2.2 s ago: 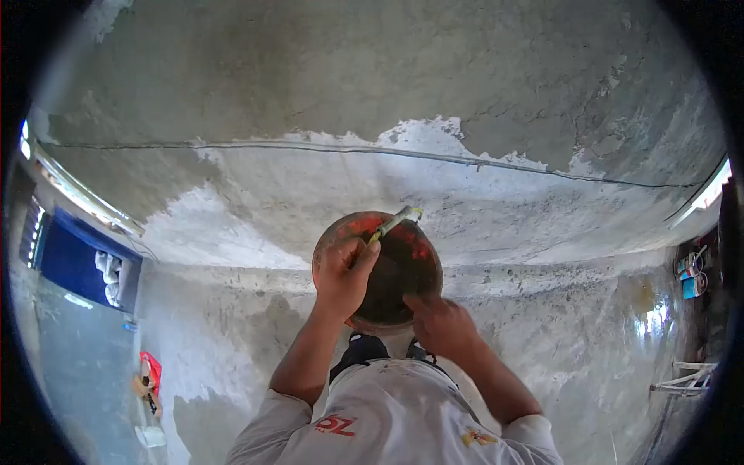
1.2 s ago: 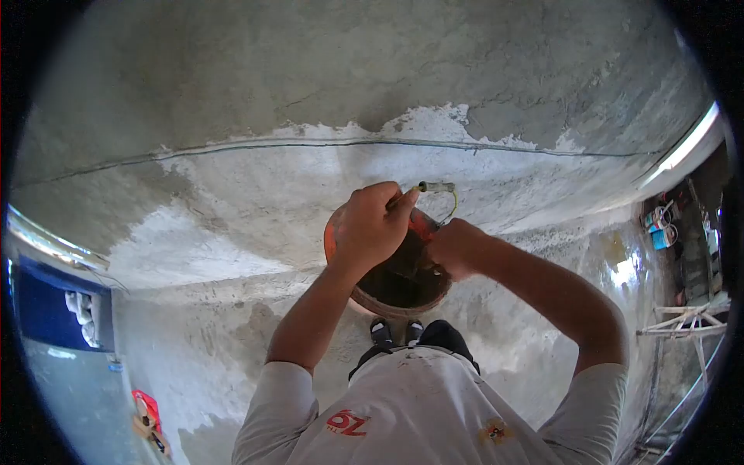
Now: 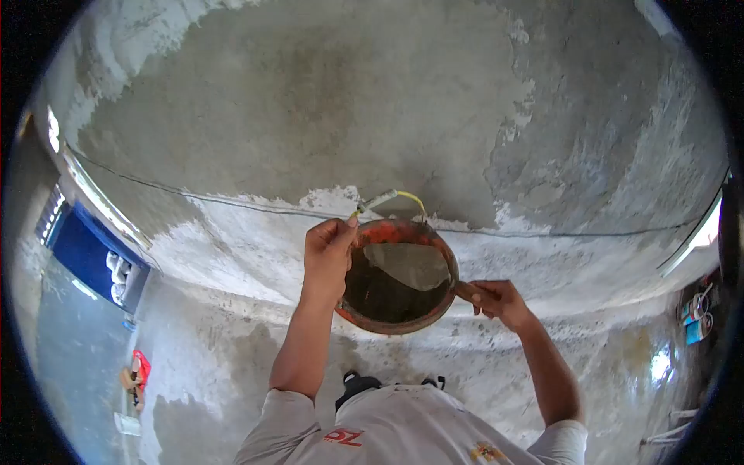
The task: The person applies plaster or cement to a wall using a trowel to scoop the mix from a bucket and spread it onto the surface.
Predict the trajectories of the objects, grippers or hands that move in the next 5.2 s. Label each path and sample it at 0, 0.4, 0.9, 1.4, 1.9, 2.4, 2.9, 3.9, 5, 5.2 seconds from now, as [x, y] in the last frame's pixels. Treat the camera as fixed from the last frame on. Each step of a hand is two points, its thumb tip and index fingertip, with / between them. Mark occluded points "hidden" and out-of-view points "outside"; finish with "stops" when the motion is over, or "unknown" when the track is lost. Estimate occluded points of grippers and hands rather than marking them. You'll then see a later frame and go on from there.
orange mortar bucket: [394, 277] [367, 292] [300, 299] [255, 278] [232, 249] [217, 257] [241, 321] [270, 335] [283, 309] [293, 304]
pointed steel trowel with wooden handle: [421, 270] [423, 289] [375, 292] [350, 252] [318, 132] outside [249, 35] outside [357, 243] [331, 274]
left hand: [353, 219]/[350, 243] [329, 219]/[329, 243] [275, 238]/[276, 258] [215, 209]/[217, 230] [168, 165]/[171, 181] [167, 193]/[170, 208] [207, 284]/[210, 301] [230, 300]/[235, 307] [259, 270]/[267, 282] [270, 258]/[273, 278]
right hand: [473, 296]/[466, 290] [469, 314]/[467, 304] [409, 328]/[417, 311] [392, 296]/[400, 270] [359, 153]/[366, 121] [370, 29]/[388, 14] [264, 70]/[284, 62] [417, 11]/outside [421, 274]/[416, 251] [382, 289]/[385, 270]

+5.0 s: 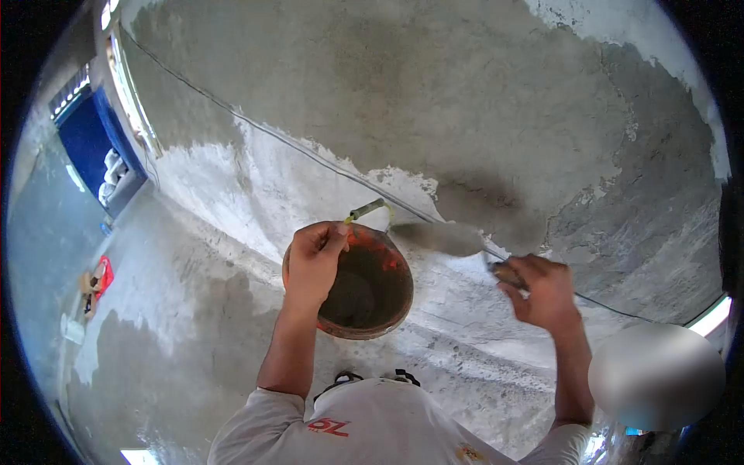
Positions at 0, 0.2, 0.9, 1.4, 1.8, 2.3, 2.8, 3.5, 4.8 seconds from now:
orange mortar bucket: [352, 280] [368, 278] [388, 291] [434, 284] [437, 286] [428, 295] [434, 289] [372, 278] [347, 267]
pointed steel trowel with wooden handle: [456, 241] [405, 259] [368, 284] [436, 261] [443, 269] [429, 291] [458, 240] [369, 250] [345, 265]
left hand: [341, 230]/[342, 245] [359, 222]/[352, 244] [346, 240]/[344, 256] [362, 269]/[373, 278] [397, 237]/[402, 244] [408, 225]/[405, 225] [401, 245]/[403, 238] [337, 246]/[335, 236] [316, 216]/[312, 214]
right hand: [505, 288]/[510, 268] [453, 290]/[459, 273] [411, 280]/[425, 260] [474, 263]/[475, 245] [481, 269]/[484, 249] [474, 288]/[478, 268] [486, 250]/[485, 232] [401, 242]/[395, 230] [398, 284]/[397, 276]

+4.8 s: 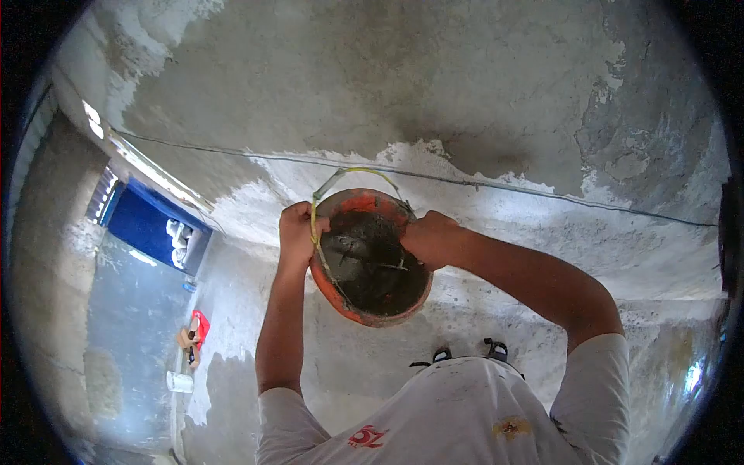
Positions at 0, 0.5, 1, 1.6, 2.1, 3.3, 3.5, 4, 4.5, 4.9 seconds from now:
orange mortar bucket: [370, 258] [378, 270] [388, 249] [402, 230] [380, 188] [312, 156] [323, 206] [341, 275] [352, 297] [367, 292]
pointed steel trowel with wooden handle: [370, 256] [386, 286] [393, 261] [437, 219] [455, 171] hidden outside hidden hidden outside
left hand: [324, 221]/[320, 222] [348, 229]/[340, 230] [337, 232]/[332, 231] [350, 206]/[344, 201] [287, 142]/[286, 128] [212, 106]/[226, 100] [241, 162]/[248, 159] [294, 260]/[294, 269] [309, 287]/[310, 299] [324, 287]/[319, 296]
right hand: [428, 259]/[426, 251] [425, 294]/[427, 292] [440, 271]/[432, 263] [496, 258]/[492, 233] [525, 223]/[521, 186] outside outside outside outside outside/[509, 3]

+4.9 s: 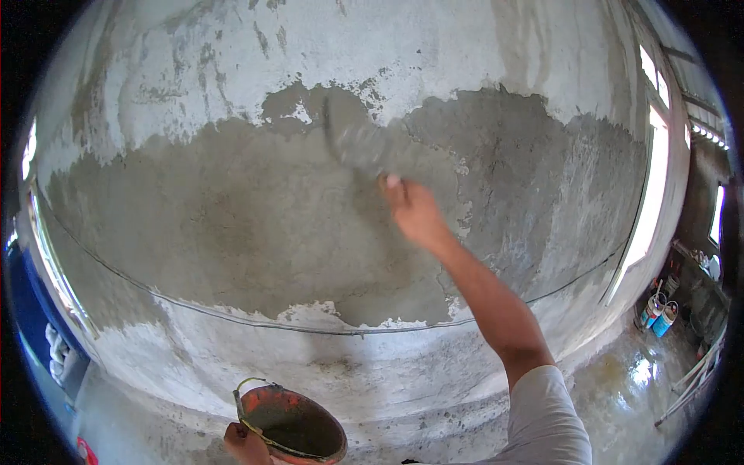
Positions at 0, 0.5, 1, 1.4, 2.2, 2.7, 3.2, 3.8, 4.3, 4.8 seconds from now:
orange mortar bucket: [292, 428] [302, 428] [302, 427] [301, 428] [311, 430] [311, 428] [315, 435] [316, 423] [320, 416] [315, 388]
pointed steel trowel with wooden handle: [360, 142] [357, 156] [315, 169] [373, 139] [394, 147] [400, 162] [410, 238] [332, 403] [338, 427] [338, 364]
left hand: [250, 427]/[247, 435] [258, 417]/[260, 431] [262, 423]/[261, 436] [257, 426]/[258, 435] [272, 422]/[271, 435] [275, 419]/[273, 434] [276, 427]/[275, 439] [282, 420]/[277, 424] [288, 398]/[285, 401] [275, 376]/[269, 376]
right hand: [390, 179]/[397, 198] [394, 185]/[406, 202] [350, 191]/[367, 198] [408, 167]/[420, 175] [435, 177]/[447, 184] [443, 192]/[451, 200] [449, 265]/[455, 263] [371, 392]/[363, 384] [370, 416]/[356, 413] [385, 365]/[381, 351]

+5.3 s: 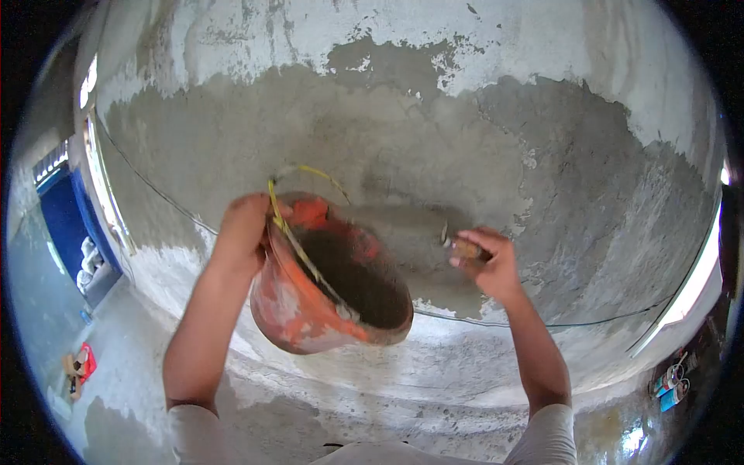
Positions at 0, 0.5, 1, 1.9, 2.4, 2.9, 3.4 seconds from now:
orange mortar bucket: [328, 277] [350, 204] [316, 288] [283, 393] [273, 396] [275, 394] [277, 390]
pointed steel trowel with wooden handle: [414, 226] [479, 102] [472, 81] [457, 115] [429, 105] [456, 107] [467, 78]
left hand: [279, 207]/[279, 206] [288, 98]/[283, 106] [258, 221]/[264, 216] [246, 391]/[231, 383] [234, 395]/[234, 398] [239, 395]/[237, 400] [243, 394]/[241, 398]
right hand: [455, 262]/[458, 238] [509, 155]/[507, 170] [500, 129]/[493, 149] [488, 169]/[493, 191] [456, 164]/[465, 176] [476, 169]/[479, 185] [478, 140]/[479, 163]

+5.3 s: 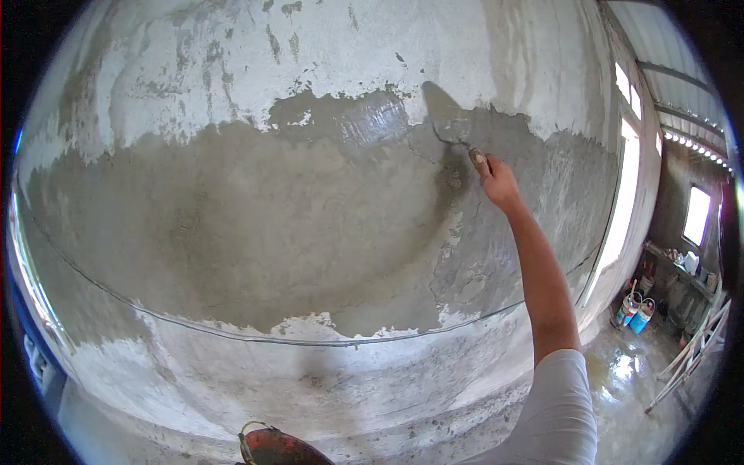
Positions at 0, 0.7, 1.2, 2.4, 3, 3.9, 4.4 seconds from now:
orange mortar bucket: [284, 451] [332, 432] [327, 431] [348, 418] [317, 382] [275, 358] [286, 434]
pointed steel trowel with wooden handle: [450, 122] [453, 117] [476, 115] [362, 440] [357, 358] [326, 147] [330, 138]
left hand: [259, 464]/outside [298, 450]/[296, 455] [286, 448]/[290, 453] [319, 405]/[315, 409] [277, 362]/[274, 365] [223, 328]/[230, 327] [246, 430]/[242, 433]
right hand: [475, 158]/[480, 166] [471, 159]/[475, 167] [486, 154]/[489, 165] [379, 420]/[391, 425] [412, 360]/[400, 379] [381, 187]/[367, 161] [348, 207]/[355, 171]

